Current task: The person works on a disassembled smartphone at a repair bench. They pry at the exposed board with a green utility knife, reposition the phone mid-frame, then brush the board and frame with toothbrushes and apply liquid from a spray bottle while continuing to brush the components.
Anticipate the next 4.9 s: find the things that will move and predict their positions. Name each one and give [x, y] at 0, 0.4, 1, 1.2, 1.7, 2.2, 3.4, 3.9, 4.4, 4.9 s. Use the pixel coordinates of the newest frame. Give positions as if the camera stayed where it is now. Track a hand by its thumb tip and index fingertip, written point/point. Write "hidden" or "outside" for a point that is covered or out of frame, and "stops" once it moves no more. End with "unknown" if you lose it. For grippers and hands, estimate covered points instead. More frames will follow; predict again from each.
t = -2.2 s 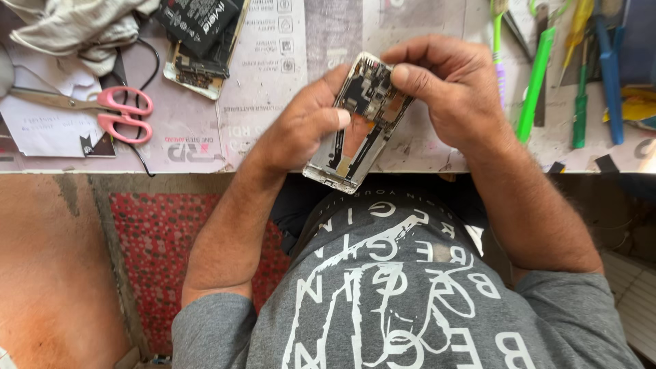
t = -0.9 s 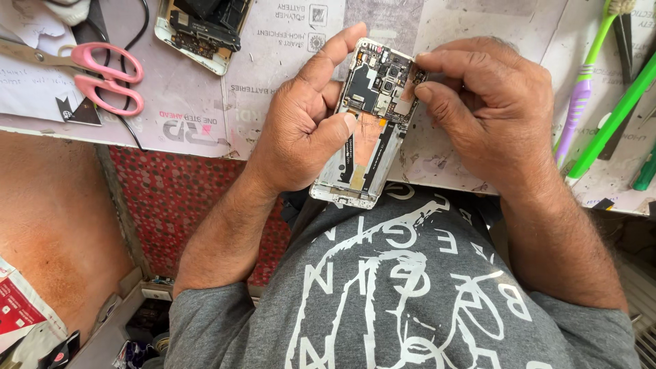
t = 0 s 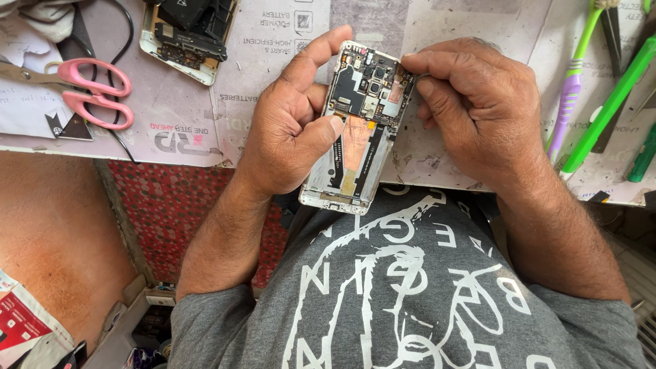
white smartphone mid-frame: [358, 128] [357, 130] [356, 128] [357, 128] [361, 124] [361, 120] [375, 132] [379, 134] [384, 135] [391, 139]
phone circuit board: [370, 88] [367, 91] [366, 91] [366, 90] [368, 87] [368, 83] [385, 105] [390, 108] [398, 111] [410, 116]
left hand: [331, 124]/[334, 39] [327, 132]/[326, 43] [324, 133]/[321, 47] [325, 133]/[323, 46] [328, 130]/[326, 44] [331, 126]/[327, 38] [344, 141]/[360, 55] [351, 144]/[374, 61] [365, 149]/[386, 72] [396, 173]/[404, 92]
right hand: [424, 80]/[411, 65] [415, 82]/[409, 62] [412, 85]/[407, 59] [413, 85]/[406, 59] [416, 79]/[408, 55] [415, 75]/[408, 50] [395, 112]/[401, 68] [394, 101]/[403, 80] [418, 101]/[411, 83] [434, 98]/[425, 83]

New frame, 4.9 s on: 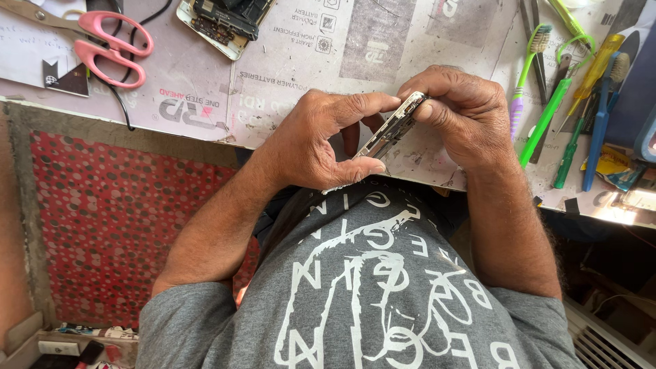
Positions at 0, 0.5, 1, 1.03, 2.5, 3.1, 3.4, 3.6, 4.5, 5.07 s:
white smartphone mid-frame: [380, 141] [380, 141] [378, 141] [378, 141] [380, 134] [383, 132] [384, 131] [383, 131] [383, 127] [379, 126]
phone circuit board: [398, 123] [397, 123] [396, 123] [396, 122] [396, 116] [399, 114] [400, 111] [400, 110] [404, 103] [403, 99]
left hand: [382, 172]/[399, 98] [381, 170]/[397, 100] [378, 165]/[395, 100] [379, 165]/[395, 100] [369, 157]/[385, 113] [371, 161]/[390, 113] [364, 145]/[389, 109] [364, 140]/[388, 106] [383, 112]/[387, 101] [370, 114]/[385, 81]
right hand: [417, 111]/[410, 99] [418, 113]/[412, 99] [417, 112]/[410, 99] [417, 112]/[411, 99] [415, 111]/[407, 97] [419, 107]/[412, 93] [419, 104]/[413, 96] [419, 104]/[413, 96] [411, 114]/[415, 85] [412, 107]/[417, 70]

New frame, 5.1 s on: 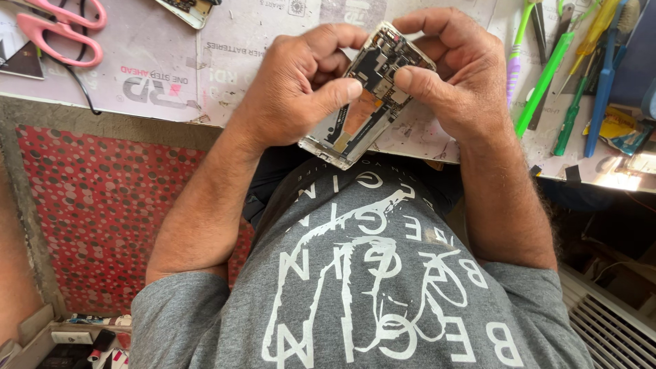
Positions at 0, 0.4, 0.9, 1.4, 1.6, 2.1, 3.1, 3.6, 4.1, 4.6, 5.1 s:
white smartphone mid-frame: [366, 98] [352, 92] [344, 74] [368, 77] [366, 80] [361, 81] [357, 92] stops
phone circuit board: [390, 67] [377, 59] [356, 29] [379, 41] [379, 43] [377, 43] [378, 52] stops
green utility knife: [543, 85] [543, 85] [543, 85] [560, 93] [529, 118] [413, 129] [457, 130] [436, 154] [404, 156] stops
left hand: [355, 86]/[370, 48] [341, 79]/[351, 36] [323, 60]/[327, 13] [349, 71]/[363, 29] [351, 67]/[364, 24] [350, 65]/[365, 14] [349, 70]/outside [349, 66]/outside stops
right hand: [399, 75]/[405, 34] [467, 41]/[487, 23] [557, 74]/[589, 51] [578, 82]/[566, 53] [529, 98]/[535, 76] [376, 115]/[390, 114] [435, 137]/[449, 91] [406, 121]/[408, 114] [376, 138]/[376, 127] [379, 133]/[376, 123] [378, 131]/[377, 122]

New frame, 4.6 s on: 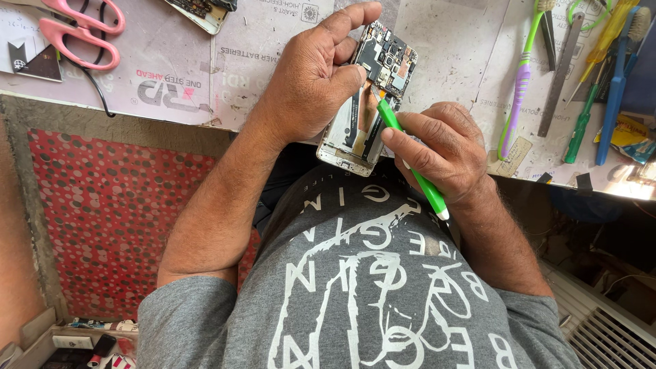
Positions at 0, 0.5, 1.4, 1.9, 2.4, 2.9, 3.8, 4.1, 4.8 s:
white smartphone mid-frame: [366, 99] [366, 99] [366, 97] [365, 97] [364, 97] [366, 98] [355, 109] [355, 109] [363, 102]
phone circuit board: [384, 62] [385, 61] [385, 58] [385, 58] [385, 58] [386, 58] [398, 50] [393, 57] [395, 51]
green utility knife: [412, 158] [413, 158] [403, 158] [394, 161] [392, 161] [398, 162] [421, 146] [422, 163] [538, 89]
right hand: [387, 139]/[385, 128] [386, 137]/[386, 127] [385, 131]/[381, 124] [375, 132]/[373, 122] [369, 141]/[368, 126] [378, 131]/[378, 121] [393, 121]/[394, 105] [396, 144]/[397, 135] [549, 70]/[537, 66]

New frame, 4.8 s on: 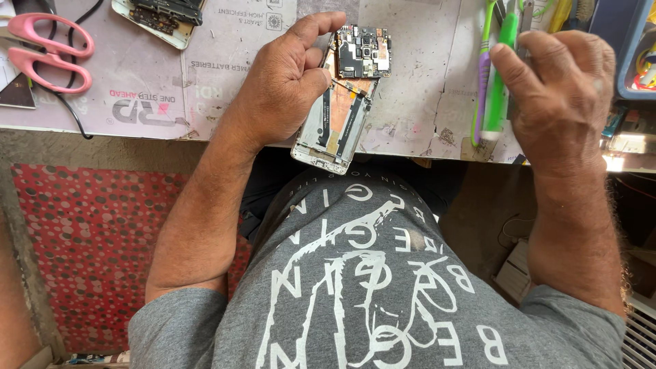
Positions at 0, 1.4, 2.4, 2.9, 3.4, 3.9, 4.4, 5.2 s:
white smartphone mid-frame: [338, 105] [342, 103] [351, 102] [352, 103] stops
phone circuit board: [364, 52] [369, 53] [374, 67] [374, 69] [377, 76] stops
left hand: [322, 77]/[341, 16] [329, 80]/outside [332, 95]/[343, 10] [338, 94]/[352, 26] [341, 99]/[355, 37] stops
right hand: [512, 58]/[500, 55] [393, 82]/[391, 21] [397, 98]/[403, 37] [395, 100]/[404, 48] [389, 107]/[411, 63] [388, 111]/[412, 69] [384, 113]/[408, 70] [384, 115]/[415, 66]

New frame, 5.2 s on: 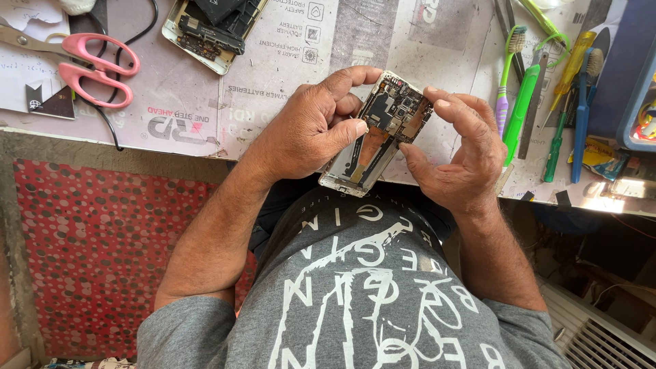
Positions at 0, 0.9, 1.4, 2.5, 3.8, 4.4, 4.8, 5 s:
white smartphone mid-frame: [374, 134] [371, 134] [366, 134] [367, 131] [365, 132] [366, 125] [359, 131] [353, 136]
phone circuit board: [399, 109] [389, 94] [360, 73] [336, 59] [329, 71] [336, 62] [336, 64] [332, 69]
left hand: [363, 126]/[380, 71] [357, 123]/[373, 58] [371, 111]/[374, 63] [344, 89]/[359, 103] [325, 84]/[342, 74] [324, 78]/[342, 58] [335, 63]/[339, 36] [333, 61]/[335, 46]
right hand: [400, 143]/[436, 102] [380, 130]/[425, 64] [339, 104]/[375, 40] [401, 96]/[399, 72] [405, 96]/[394, 77] [402, 91]/[401, 70] [401, 88]/[405, 74] [400, 91]/[403, 76]

